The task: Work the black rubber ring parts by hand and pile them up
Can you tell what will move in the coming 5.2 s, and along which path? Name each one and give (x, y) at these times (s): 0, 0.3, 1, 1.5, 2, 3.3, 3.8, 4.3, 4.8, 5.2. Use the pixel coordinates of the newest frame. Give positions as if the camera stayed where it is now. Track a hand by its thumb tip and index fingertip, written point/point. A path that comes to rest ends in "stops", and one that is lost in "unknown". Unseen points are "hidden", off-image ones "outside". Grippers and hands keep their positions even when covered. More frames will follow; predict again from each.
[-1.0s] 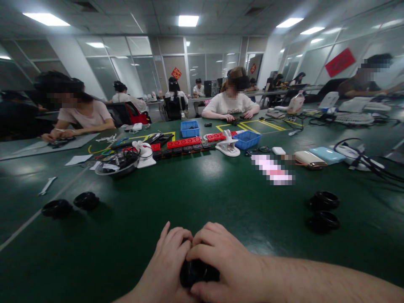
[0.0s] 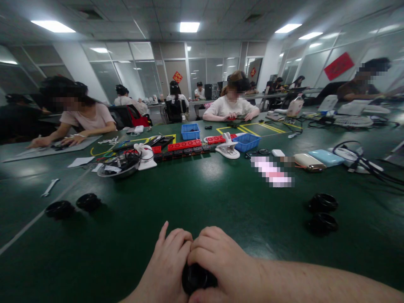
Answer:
black threaded ring: (199, 277) (200, 276) (200, 274) (200, 269) (196, 275) (202, 268) (200, 274) (201, 276) (200, 261) (202, 261)
black flanged ring body: (198, 279) (197, 280) (199, 276) (198, 273) (198, 272) (202, 272) (199, 277) (199, 280) (196, 266) (200, 267)
left hand: (198, 286)/(199, 255) (196, 297)/(203, 260) (195, 301)/(201, 248) (196, 293)/(203, 258) outside/(209, 248) outside/(205, 240) (195, 297)/(204, 267) (200, 297)/(212, 254) outside/(208, 233) outside/(203, 236)
right hand: outside/(188, 268) (196, 300)/(189, 276) outside/(186, 256) (194, 285)/(191, 273) outside/(177, 263) (190, 300)/(187, 255) (199, 301)/(188, 278) outside/(184, 282) (196, 265)/(188, 241) (193, 276)/(187, 240)

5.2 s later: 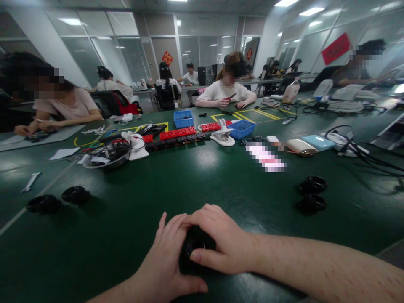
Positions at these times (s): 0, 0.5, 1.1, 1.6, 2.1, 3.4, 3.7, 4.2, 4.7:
black threaded ring: (198, 246) (197, 252) (199, 263) (199, 256) (199, 265) stops
black flanged ring body: (196, 251) (195, 255) (196, 263) (196, 259) (196, 267) (195, 266) (195, 265) (195, 264) (196, 269)
left hand: (204, 288)/(198, 222) (194, 265)/(200, 242) (195, 297)/(208, 228) (193, 266)/(197, 243) (200, 302)/(204, 227) (204, 287)/(199, 236) (195, 275)/(204, 248) (204, 297)/(206, 232) (197, 278)/(206, 243)
right hand: (188, 261)/(182, 227) (192, 273)/(186, 252) (193, 300)/(179, 257) (199, 272)/(187, 260) (190, 301)/(187, 265) (185, 297)/(188, 253) (194, 283)/(188, 267) (188, 297)/(185, 257) (194, 285)/(189, 271)

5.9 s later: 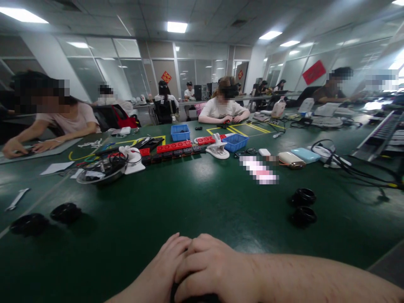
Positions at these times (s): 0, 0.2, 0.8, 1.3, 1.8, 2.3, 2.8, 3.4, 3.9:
black threaded ring: (194, 295) (194, 282) (192, 287) (195, 276) (192, 281) (193, 278) (189, 288) (192, 284) (203, 225)
black flanged ring body: (192, 288) (192, 288) (189, 290) (192, 280) (188, 288) (191, 282) (190, 285) (188, 288) (182, 256)
left hand: outside/(204, 258) (197, 299)/(199, 250) (193, 301)/(203, 276) (195, 289)/(196, 251) (188, 299)/(200, 266) (196, 293)/(199, 254) outside/(200, 276) (196, 302)/(203, 259) (185, 270)/(190, 245)
right hand: outside outside/(185, 272) outside/(184, 293) outside/(187, 267) (194, 300)/(179, 292) outside/(182, 268) outside outside/(181, 271) (203, 238)/(193, 217)

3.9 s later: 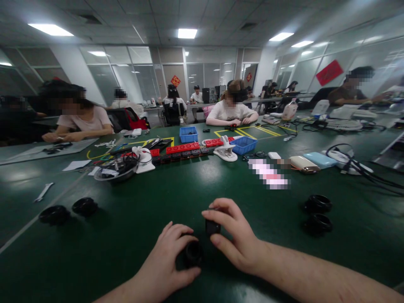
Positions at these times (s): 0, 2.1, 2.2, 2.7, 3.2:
black threaded ring: (213, 225) (223, 232) (222, 232) (219, 222) (182, 215)
black flanged ring body: (191, 254) hidden (31, 257) stops
right hand: (213, 237)/(204, 216) (212, 236)/(206, 211) (212, 236)/(206, 215) (211, 227)/(207, 207) (208, 211)/(206, 195)

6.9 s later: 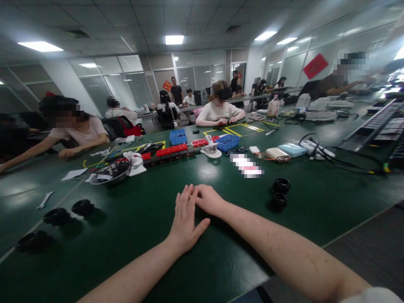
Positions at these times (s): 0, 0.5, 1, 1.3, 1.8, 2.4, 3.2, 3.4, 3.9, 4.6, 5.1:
black ring fitting assembly: (282, 186) (282, 186) (278, 185) (278, 184) (279, 182) (255, 178) (204, 190) (195, 195) (171, 214) (172, 227) (174, 232)
left hand: (207, 215)/(198, 189) (216, 219)/(204, 190) unknown
right hand: (188, 198)/(188, 193) (271, 142)/(267, 140) (269, 180)/(276, 182) (271, 183)/(278, 185) (271, 181)/(277, 184) (252, 180)/(254, 177) (199, 193)/(202, 188) (192, 199)/(194, 192) (160, 221)/(170, 210) (165, 232)/(168, 221) (162, 235)/(167, 221)

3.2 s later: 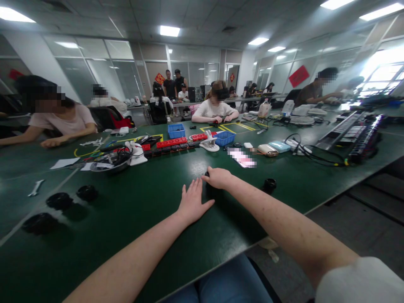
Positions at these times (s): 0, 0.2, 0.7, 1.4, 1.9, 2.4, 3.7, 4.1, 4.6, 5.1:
black ring fitting assembly: (208, 176) (201, 180) (182, 194) (183, 204) (184, 206) (183, 206) (182, 209) (176, 212) (183, 209) (176, 208)
left hand: (213, 200)/(202, 179) (207, 201)/(196, 182) (191, 203)/(185, 187) (182, 209)/(186, 201) (184, 213)/(184, 205) (187, 218)/(187, 202) (183, 224)/(191, 203) (185, 220)/(195, 202) (186, 221)/(188, 205) (187, 217)/(189, 212)
right hand: (205, 179)/(206, 174) (199, 183)/(200, 178) (175, 199)/(181, 192) (179, 208)/(180, 200) (177, 210)/(179, 200) (177, 214)/(177, 199) (178, 208)/(177, 205) (176, 222)/(173, 223) (176, 209)/(176, 203) (179, 211)/(177, 217)

